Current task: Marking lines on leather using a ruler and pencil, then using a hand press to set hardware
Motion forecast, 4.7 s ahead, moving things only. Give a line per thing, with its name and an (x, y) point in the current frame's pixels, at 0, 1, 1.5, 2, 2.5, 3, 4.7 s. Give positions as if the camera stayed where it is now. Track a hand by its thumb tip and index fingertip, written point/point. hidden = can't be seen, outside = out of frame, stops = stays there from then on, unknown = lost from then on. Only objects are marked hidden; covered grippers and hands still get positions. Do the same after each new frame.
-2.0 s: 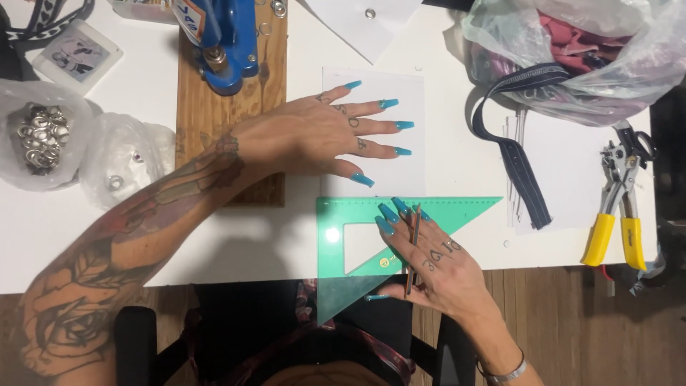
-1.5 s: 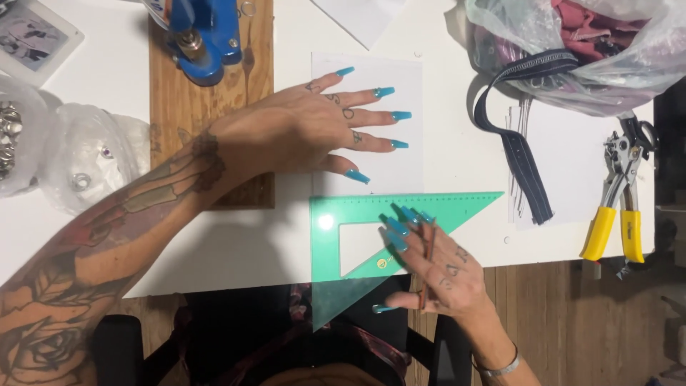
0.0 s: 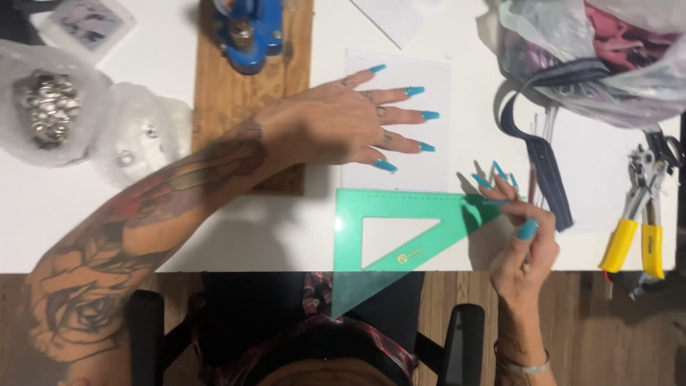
orange and black pencil: (531, 209) (539, 205) (510, 208) (517, 210) (520, 210) (519, 211) (510, 182)
left hand: (391, 162)/(428, 146) (382, 132)/(427, 126) (391, 160)/(433, 143) (397, 162)/(430, 160) (403, 163)/(432, 165) (370, 169)/(426, 155) (359, 95)/(417, 119)
right hand: (525, 230)/(504, 208) (533, 227)/(508, 208) (502, 228)/(481, 208) (509, 226)/(485, 214) (512, 226)/(488, 216) (514, 227)/(488, 216) (480, 171)/(475, 179)

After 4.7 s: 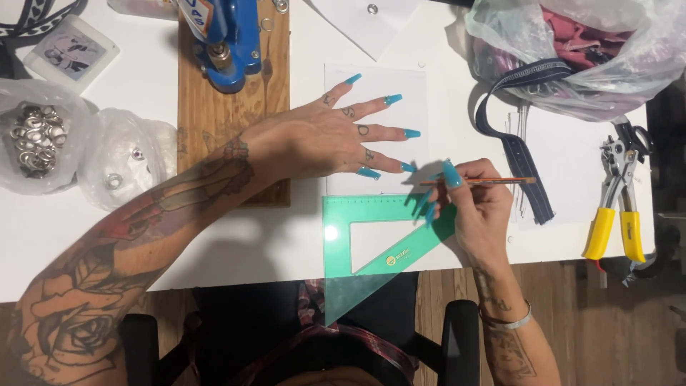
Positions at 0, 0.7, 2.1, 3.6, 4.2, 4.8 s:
green triangular set square: (384, 238) (384, 238) (384, 238) (384, 238) (381, 237) (428, 303)
orange and black pencil: (479, 181) (457, 180) (434, 190) (408, 189) (450, 209) (492, 324)
left hand: (334, 108)/(391, 127) (350, 129)/(388, 136) (367, 172)/(407, 163) (363, 170)/(403, 161) (372, 177)/(411, 164) (366, 173)/(411, 173)
right hand: (451, 173)/(448, 181) (429, 174)/(425, 198) (410, 187)/(408, 185) (386, 188)/(381, 190) (432, 267)/(426, 214) (476, 323)/(473, 310)

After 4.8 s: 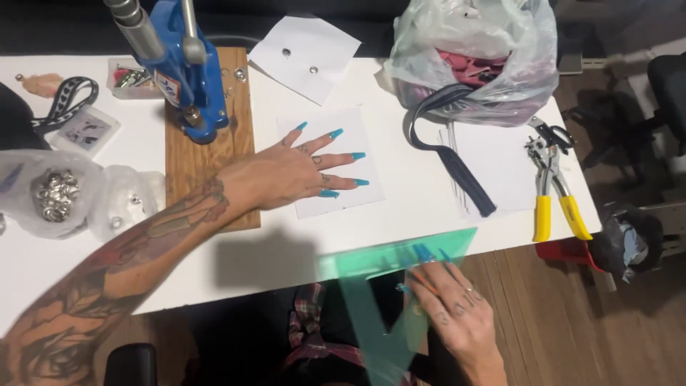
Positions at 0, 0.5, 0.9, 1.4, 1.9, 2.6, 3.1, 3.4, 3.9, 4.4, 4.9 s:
green triangular set square: (392, 294) (361, 279) (342, 240) (337, 238) (364, 236) (365, 237) (370, 240) stops
orange and black pencil: (427, 287) (392, 275) (444, 315) (437, 318) (455, 328) (467, 327) (452, 318) (451, 324) stops
small white sheet: (330, 162) (336, 168) (336, 168) (336, 168) (336, 168) (336, 168) (379, 167) (375, 163) stops
left hand: (317, 189)/(355, 185) (347, 233)/(353, 240) (339, 187)/(328, 201) (359, 250)/(341, 199) (384, 251)/(375, 199) (371, 200)/(378, 161) (371, 179)/(388, 159) (375, 186)/(389, 156) stops
right hand: (416, 290)/(409, 278) (379, 300)/(381, 268) (414, 325)/(422, 311) (410, 322)/(412, 319) (426, 328)/(431, 325) (441, 331)/(445, 326) (436, 318)/(431, 324) (440, 321)/(436, 332) stops

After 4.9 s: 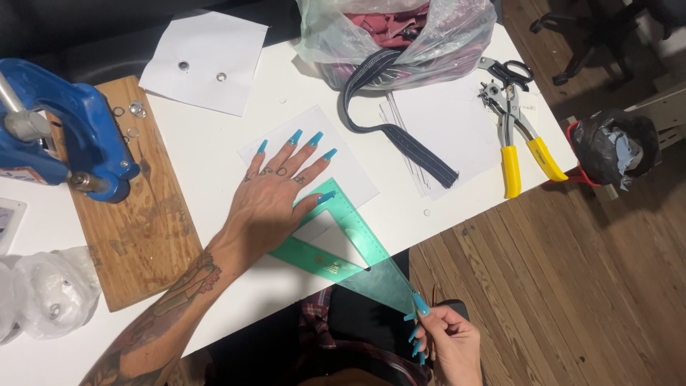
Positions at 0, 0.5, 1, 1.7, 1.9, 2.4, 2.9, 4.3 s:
green triangular set square: (337, 246) (338, 245) (336, 248) (338, 245) (338, 244) (339, 244) (340, 245) (319, 265)
orange and black pencil: (433, 309) (509, 285) (437, 171) (375, 159) (370, 160) (368, 160) (369, 160) (429, 340)
small white sheet: (310, 172) (310, 172) (310, 172) (310, 172) (310, 172) (310, 172) (310, 172) (298, 184)
left hand: (320, 194)/(326, 160) (320, 195)/(324, 160) (316, 198)/(323, 161) (317, 196)/(324, 160) (319, 196)/(324, 160) (320, 196)/(323, 160) (321, 196)/(325, 160) (300, 211)/(301, 160)
right hand: (421, 308)/(418, 323) (464, 300)/(490, 280) (475, 166)/(434, 174) (351, 159)/(350, 166) (347, 164)/(347, 171) (347, 164)/(347, 171) (346, 163)/(347, 171) (396, 323)/(402, 310)

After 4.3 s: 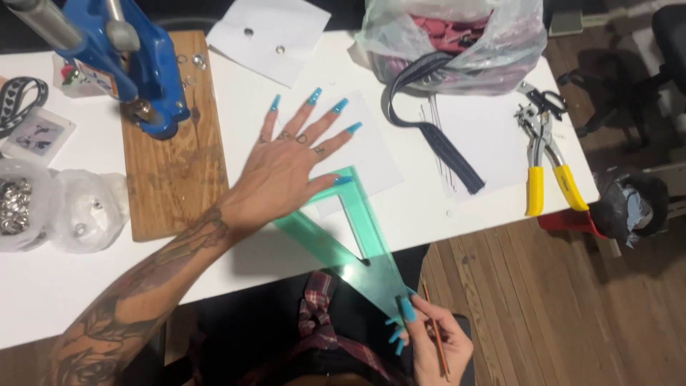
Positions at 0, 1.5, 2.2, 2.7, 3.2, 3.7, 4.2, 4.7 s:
small white sheet: (344, 150) (362, 143) stops
left hand: (341, 176)/(352, 127) (339, 187)/(352, 158) stops

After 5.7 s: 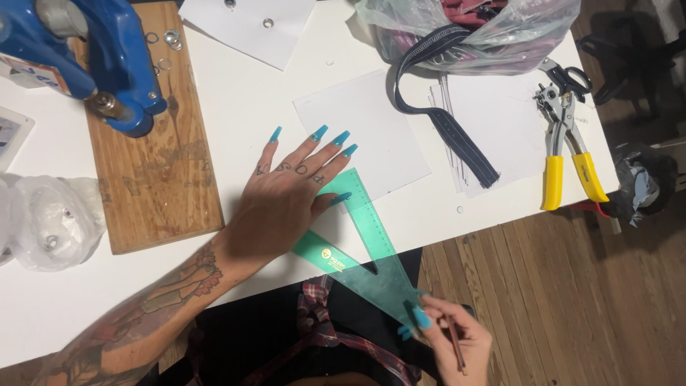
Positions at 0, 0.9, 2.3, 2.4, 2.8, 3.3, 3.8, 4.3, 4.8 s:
green triangular set square: (343, 238) (346, 246) (349, 243) (349, 241) (349, 241) (349, 240) (351, 242) (356, 254) outside
orange and black pencil: (454, 338) (397, 153) (398, 150) (398, 150) (398, 149) (396, 147) (427, 151) hidden hidden
small white sheet: (360, 139) (360, 139) (360, 139) (360, 139) (360, 139) (360, 139) (360, 139) (364, 142) (360, 198)
left hand: (338, 194)/(346, 156) (331, 201)/(340, 158) (330, 198)/(344, 161) (329, 197)/(344, 161) (332, 194)/(346, 160) (332, 196)/(346, 160) (331, 198)/(345, 159) (330, 190)/(349, 156) (332, 291)/(338, 227)
right hand: (423, 315)/(426, 298) (382, 142)/(373, 169) (378, 142)/(373, 175) (377, 142)/(372, 175) (378, 142)/(374, 168) (379, 142)/(373, 166) (405, 142)/(399, 172) (413, 324)/(415, 351) outside/(679, 306)

